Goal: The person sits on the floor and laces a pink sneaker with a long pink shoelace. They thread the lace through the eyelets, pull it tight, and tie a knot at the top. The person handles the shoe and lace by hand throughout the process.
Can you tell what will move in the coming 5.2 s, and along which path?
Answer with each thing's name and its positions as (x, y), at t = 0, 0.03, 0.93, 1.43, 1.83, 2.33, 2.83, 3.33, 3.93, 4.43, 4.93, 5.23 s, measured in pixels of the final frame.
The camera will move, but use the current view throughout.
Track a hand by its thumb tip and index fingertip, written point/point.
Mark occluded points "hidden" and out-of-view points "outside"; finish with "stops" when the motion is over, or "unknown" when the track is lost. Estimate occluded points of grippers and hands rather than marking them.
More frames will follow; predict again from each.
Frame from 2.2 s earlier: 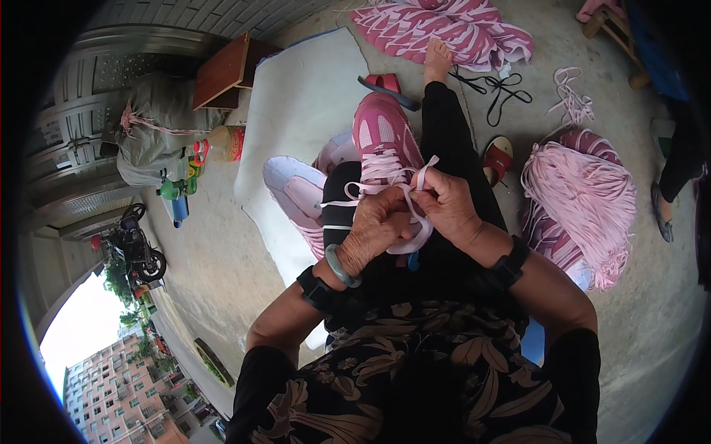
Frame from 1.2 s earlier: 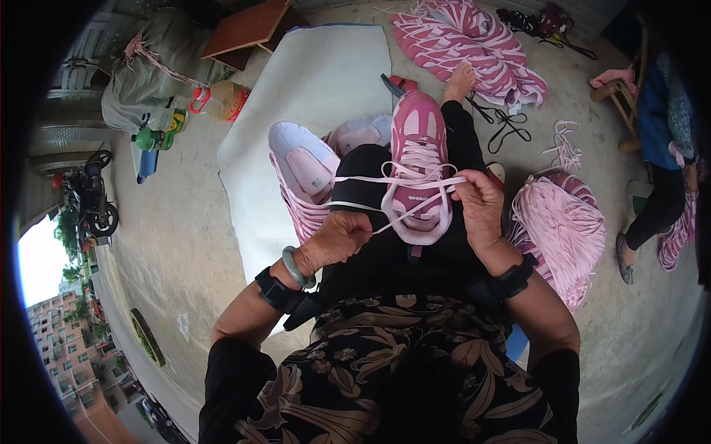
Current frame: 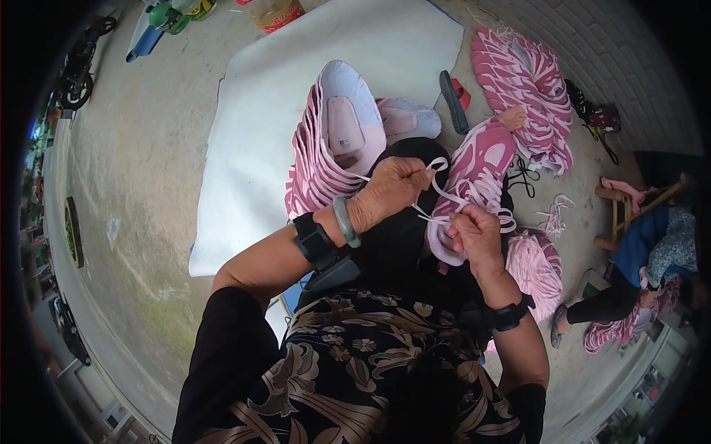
pink sneaker upper: (471, 183) (472, 183) (478, 180) (477, 180) (478, 179) (479, 178) (473, 190) (469, 187) (467, 185) (457, 184) (455, 176) (454, 176)
pink shoelace: (464, 196) (464, 196) (478, 192) (476, 192) (478, 191) (478, 189) (479, 207) (484, 201) stops
pink sneaker upper: (348, 117) (348, 117) (348, 117) (348, 117) (348, 117) (348, 117) (348, 117) (350, 117) (344, 122) (394, 172) (401, 141) (394, 136)
left hand: (424, 169)/(416, 186) (435, 175)/(428, 190) (452, 181)/(445, 176) (452, 186)/(449, 173) (452, 184)/(450, 170) (457, 195)/(458, 176) (446, 166)/(445, 175) (345, 128)/(343, 120) (324, 133)/(320, 134) (315, 193)/(313, 192) (358, 152)/(351, 137) (336, 173)/(342, 166)
right hand: (452, 213)/(452, 224) (453, 213)/(452, 225) (452, 215)/(451, 220) (456, 213)/(451, 207) (456, 213)/(452, 208) (456, 212)/(452, 206) (477, 248)/(474, 250) (504, 251)/(500, 249) (478, 245)/(486, 234) (481, 224)/(486, 225) (478, 220)/(480, 226) (481, 214)/(479, 225)

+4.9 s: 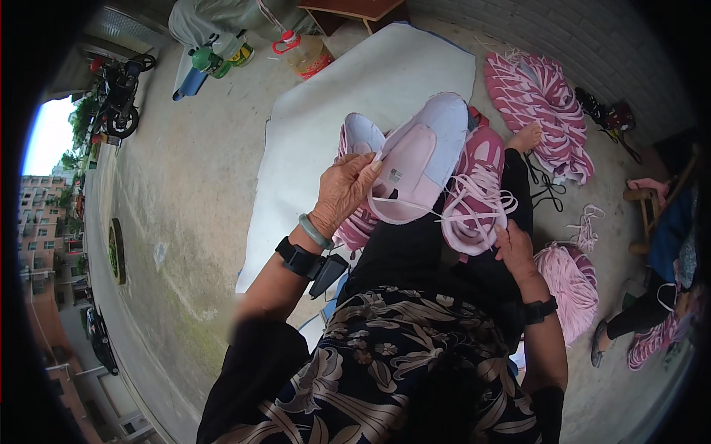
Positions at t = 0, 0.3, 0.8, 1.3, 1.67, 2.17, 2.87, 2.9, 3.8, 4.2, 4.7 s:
pink sneaker upper: (475, 191) (474, 191) (490, 207) hidden hidden hidden hidden hidden hidden hidden hidden
pink sneaker upper: (417, 159) (414, 157) (454, 183) (469, 185) (476, 184) (476, 183) (477, 191) stops
pink shoelace: hidden hidden hidden hidden hidden hidden hidden hidden (555, 223) (582, 187) (536, 214)
left hand: (378, 166)/(374, 157) (365, 187)/(371, 184) (435, 242)/(441, 218) (468, 253)/(474, 246) (480, 245)/(488, 231) (448, 198)/(452, 183) (428, 176)/(427, 179) (428, 175)/(426, 178) (442, 167)/(440, 168) (604, 137)/(599, 118) (450, 176)/(450, 181)
right hand: (498, 226)/(502, 233) (499, 220)/(501, 232) (498, 202)/(496, 217) (507, 215)/(512, 212) (503, 209)/(508, 212) (497, 215)/(498, 210) (548, 271)/(550, 266) (547, 269)/(550, 265) (549, 218)/(545, 215) (608, 99)/(603, 95) (638, 248)/(638, 243)

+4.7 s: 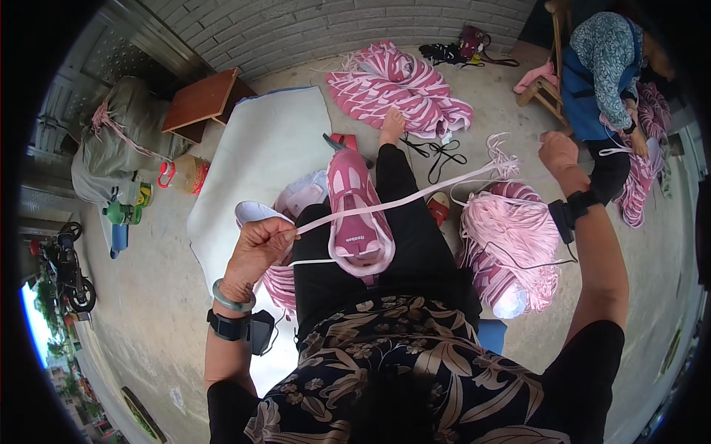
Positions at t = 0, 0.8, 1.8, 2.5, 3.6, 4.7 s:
pink shoelace: (400, 202) (393, 217) (348, 200) (359, 200) stops
left hand: (295, 233)/(300, 236) (348, 247)/(349, 247) (344, 223)/(331, 224) (363, 242)/(341, 236) (354, 210)/(350, 200) (327, 222)/(331, 205)
right hand: (540, 142)/(539, 138) (438, 185)/(443, 187) (368, 201)/(370, 200) (366, 201)/(370, 201) (368, 204)/(368, 202) (402, 202)/(399, 195)

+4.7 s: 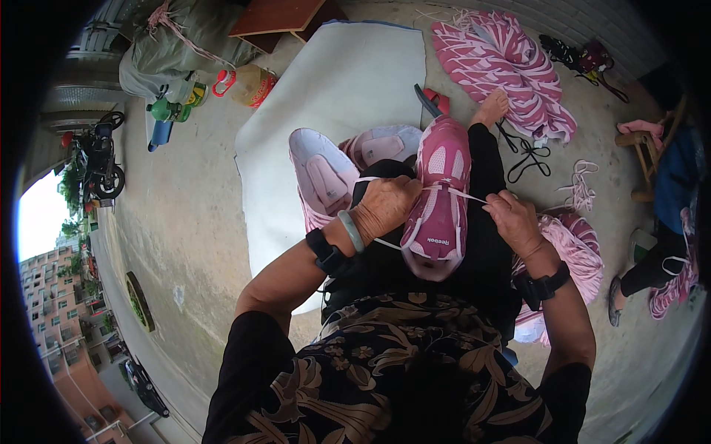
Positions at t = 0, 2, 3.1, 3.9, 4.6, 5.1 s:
pink shoelace: (447, 190) (430, 198) (466, 181) (457, 177) (450, 192) (443, 168)
left hand: (406, 195)/(417, 180) (151, 66)/(141, 87) (447, 223)/(448, 190) (451, 222)/(444, 182) (419, 201)/(415, 197) (413, 189)/(416, 194)
right hand: (492, 207)/(492, 200) (681, 226)/(674, 233) (467, 186)/(469, 181) (457, 185)/(463, 174) (426, 215)/(418, 202) (469, 132)/(465, 128)

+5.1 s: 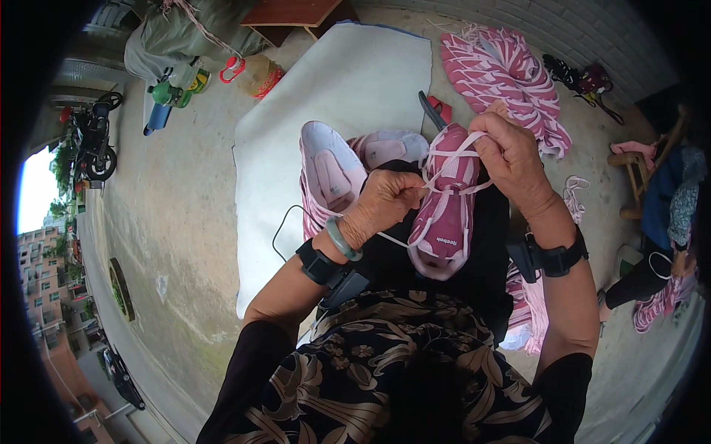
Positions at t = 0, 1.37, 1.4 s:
pink shoelace: (453, 169) (462, 183) (461, 183)
left hand: (421, 188)/(423, 193) (436, 180)/(432, 166) (437, 181)/(432, 168)
right hand: (482, 136)/(479, 133) (497, 198)/(499, 186) (487, 199)/(487, 189)

